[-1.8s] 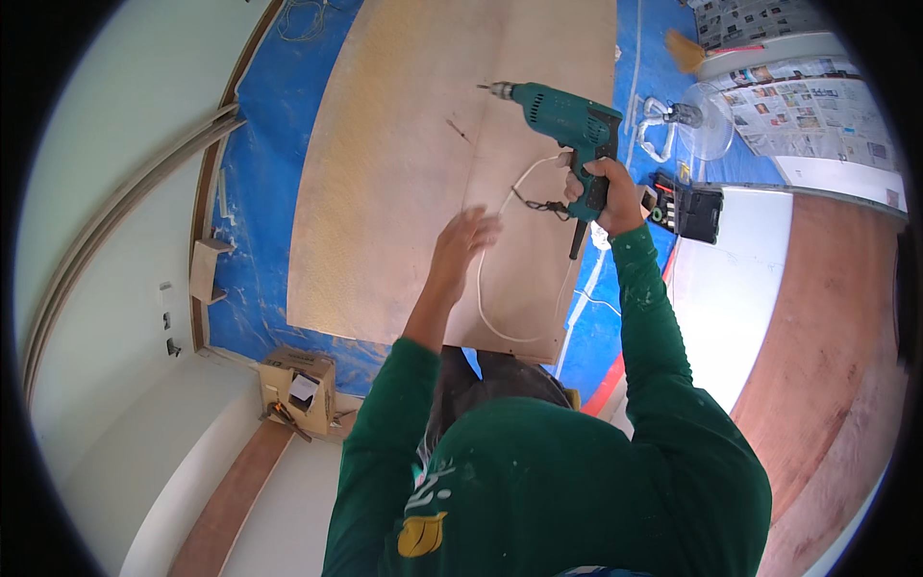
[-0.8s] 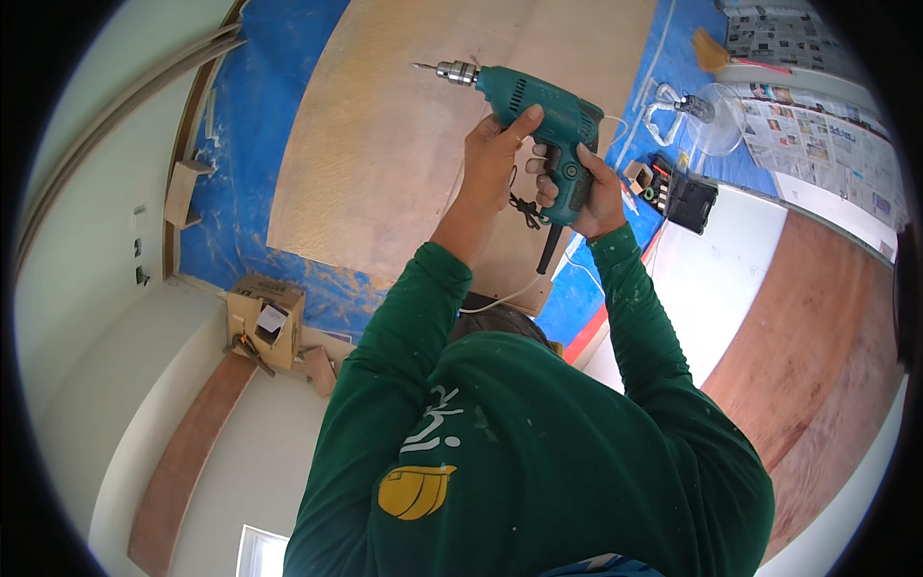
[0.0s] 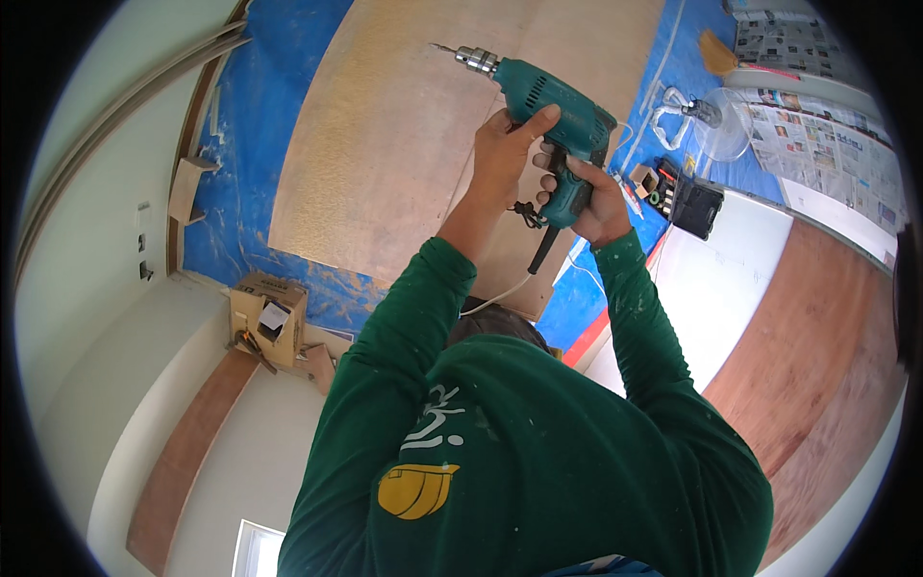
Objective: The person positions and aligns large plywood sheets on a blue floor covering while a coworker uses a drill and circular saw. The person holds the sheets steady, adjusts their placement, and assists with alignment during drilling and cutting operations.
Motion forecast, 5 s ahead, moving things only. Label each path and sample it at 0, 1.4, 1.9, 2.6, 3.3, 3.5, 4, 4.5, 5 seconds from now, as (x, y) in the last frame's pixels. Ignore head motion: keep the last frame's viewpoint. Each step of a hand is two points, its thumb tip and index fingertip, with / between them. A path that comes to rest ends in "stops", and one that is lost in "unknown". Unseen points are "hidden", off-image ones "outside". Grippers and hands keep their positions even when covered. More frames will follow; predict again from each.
teal corded electric drill: (564, 118) (575, 100) (560, 79) (564, 76) (547, 36) (548, 35) (548, 37) (575, 32) (575, 70)
left hand: (552, 111)/(545, 112) (535, 104)/(538, 110) (469, 162)/(464, 138) (470, 163)/(466, 141) (470, 161)/(468, 141) (470, 162)/(469, 143) (472, 162)/(469, 143) (468, 162)/(466, 142) (533, 104)/(550, 103)
right hand: (574, 157)/(549, 147) (569, 116)/(573, 108) (550, 102)/(559, 76) (547, 95)/(557, 76) (529, 51)/(520, 22) (529, 51)/(518, 22) (528, 53)/(519, 23) (555, 36)/(561, 34) (586, 80)/(562, 92)

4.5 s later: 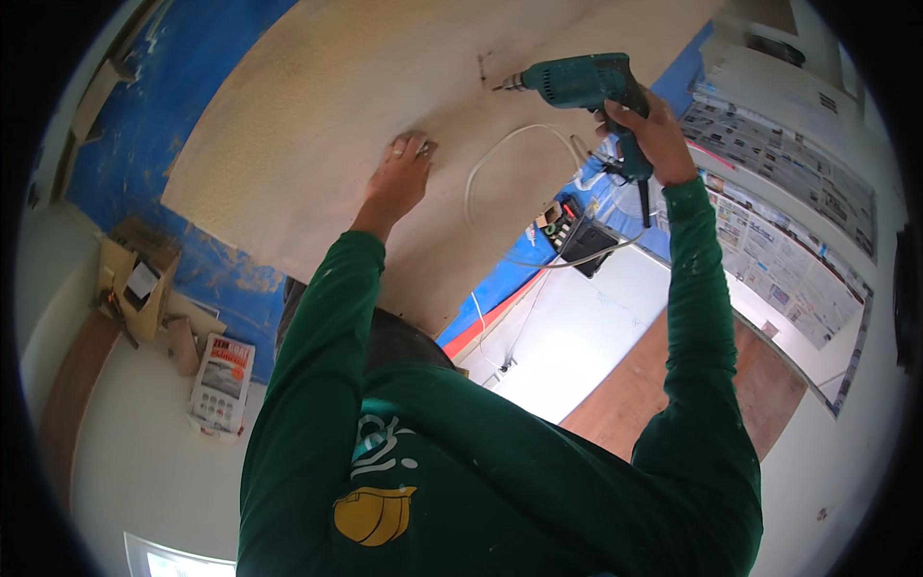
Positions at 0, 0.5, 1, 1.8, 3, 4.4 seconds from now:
teal corded electric drill: (591, 85) (594, 132) (577, 141) (579, 109) (566, 100) (475, 47)
left hand: (428, 167)/(434, 145) (565, 158)/(571, 159) (560, 168)/(560, 173) (406, 154)/(401, 148) (394, 190)/(390, 166) (376, 184)/(369, 162)
right hand: (608, 101)/(606, 97) (626, 162)/(592, 158) (608, 172)/(581, 163) (617, 136)/(576, 126) (577, 122)/(591, 100) (514, 194)/(533, 196)

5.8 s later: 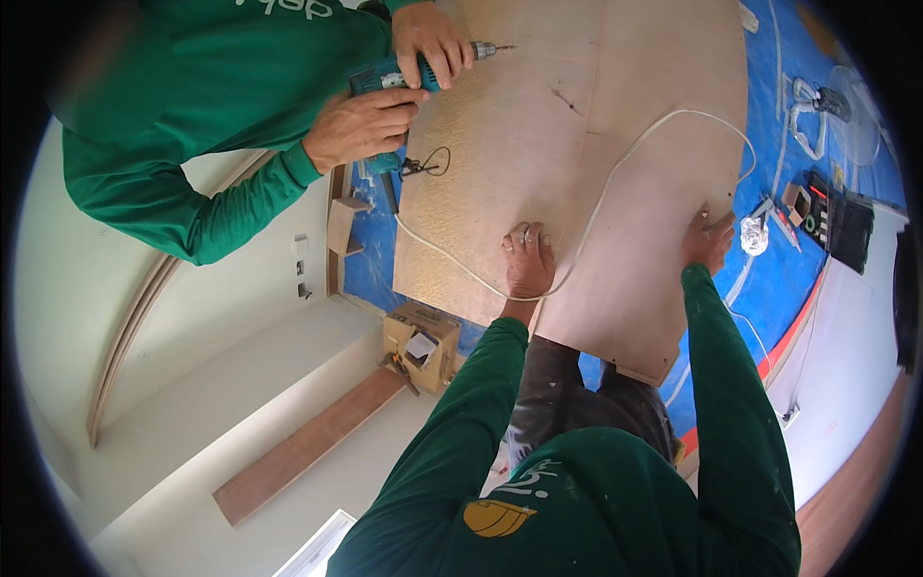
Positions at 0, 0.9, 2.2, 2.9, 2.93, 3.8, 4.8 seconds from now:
long yellowish plywood sheet: (505, 123) (505, 123) (505, 123) (505, 123) (505, 123) (466, 120) (475, 141)
left hand: (547, 239)/(540, 221) (494, 289)/(480, 281) (501, 285)/(485, 277) (500, 286)/(488, 276) (500, 286)/(489, 276) (475, 297)/(476, 299) (493, 297)/(493, 297)
right hand: (704, 208)/(733, 211) (696, 203)/(729, 207) (697, 205)/(730, 207) (698, 204)/(731, 207) (698, 204)/(731, 207) (699, 201)/(733, 204) (707, 185)/(738, 192)

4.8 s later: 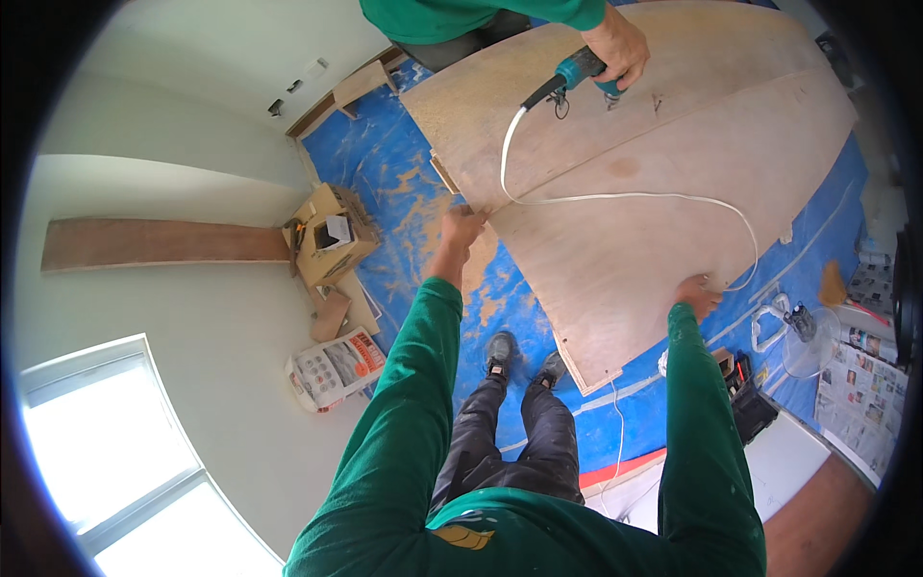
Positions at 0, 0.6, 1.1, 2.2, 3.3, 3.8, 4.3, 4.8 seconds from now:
long yellowish plywood sheet: (577, 104) (598, 84) (601, 84) (601, 81) (603, 80) (622, 79) (612, 76) (605, 77)
left hand: (487, 214)/(483, 216) (465, 176)/(461, 195) (467, 172)/(451, 202) (465, 174)/(457, 208) (466, 174)/(458, 210) (477, 181)/(463, 213) (462, 173)/(451, 204) (461, 171)/(448, 202)
right hand: (703, 274)/(718, 298) (698, 277)/(718, 300) (697, 278)/(716, 300) (697, 280)/(715, 302) (697, 280)/(715, 301) (692, 281)/(711, 303) (690, 278)/(707, 301) (697, 273)/(726, 279)

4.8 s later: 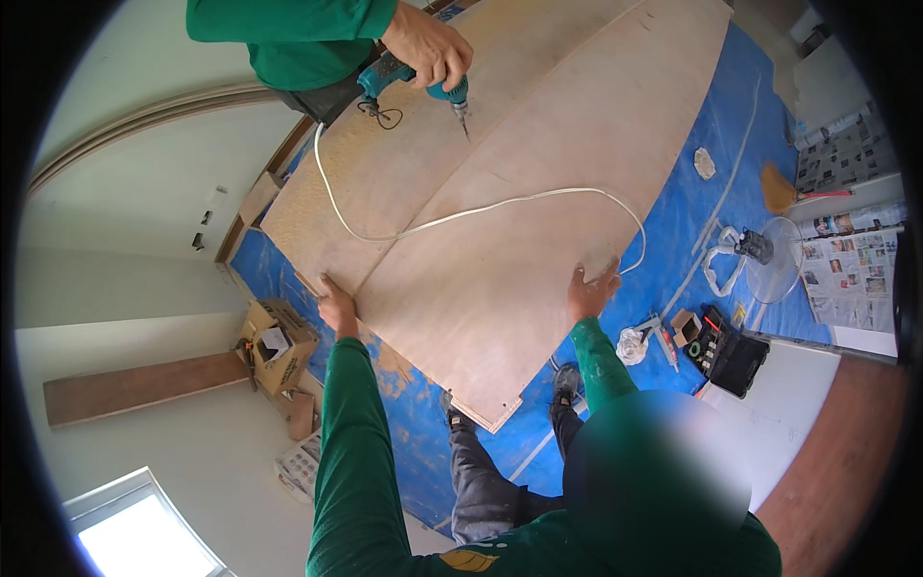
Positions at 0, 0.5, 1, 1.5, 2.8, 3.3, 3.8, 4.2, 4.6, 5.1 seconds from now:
long yellowish plywood sheet: (418, 123) (419, 129) (415, 131) (413, 128) (406, 137) (407, 143) (407, 143) (407, 143) (401, 144) (405, 135)
small dark screw: hidden hidden hidden hidden (280, 246) (457, 140) (452, 137) hidden hidden hidden
left hand: (322, 271)/(330, 296) (323, 272)/(332, 298) (324, 272)/(334, 299) (323, 272)/(335, 300) (280, 255)/(278, 250) (449, 143)/(448, 141) (460, 146)/(457, 142) (431, 190)/(417, 175) (290, 260)/(286, 251) (303, 247)/(291, 236)
right hand: (581, 267)/(618, 257) (579, 264)/(609, 255) (581, 266)/(608, 255) (580, 266)/(609, 255) (591, 271)/(619, 260) (582, 268)/(610, 258) (581, 268)/(611, 260) (588, 262)/(615, 253) (598, 256)/(625, 250) (607, 250)/(631, 244)

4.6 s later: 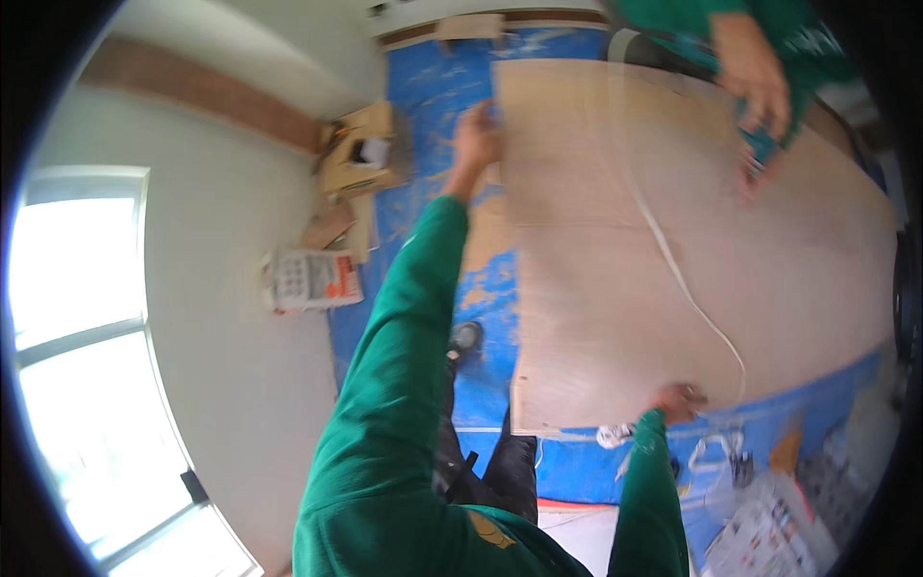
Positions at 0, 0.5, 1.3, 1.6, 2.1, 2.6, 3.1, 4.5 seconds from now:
long yellowish plywood sheet: (678, 151) (691, 152) (699, 165) (706, 155) (684, 161) (682, 143) (688, 153) (722, 156)
left hand: (493, 121)/(495, 107) (513, 122)/(509, 99) (505, 125)/(492, 111) (496, 142)/(496, 150) (494, 138)/(488, 149) stops

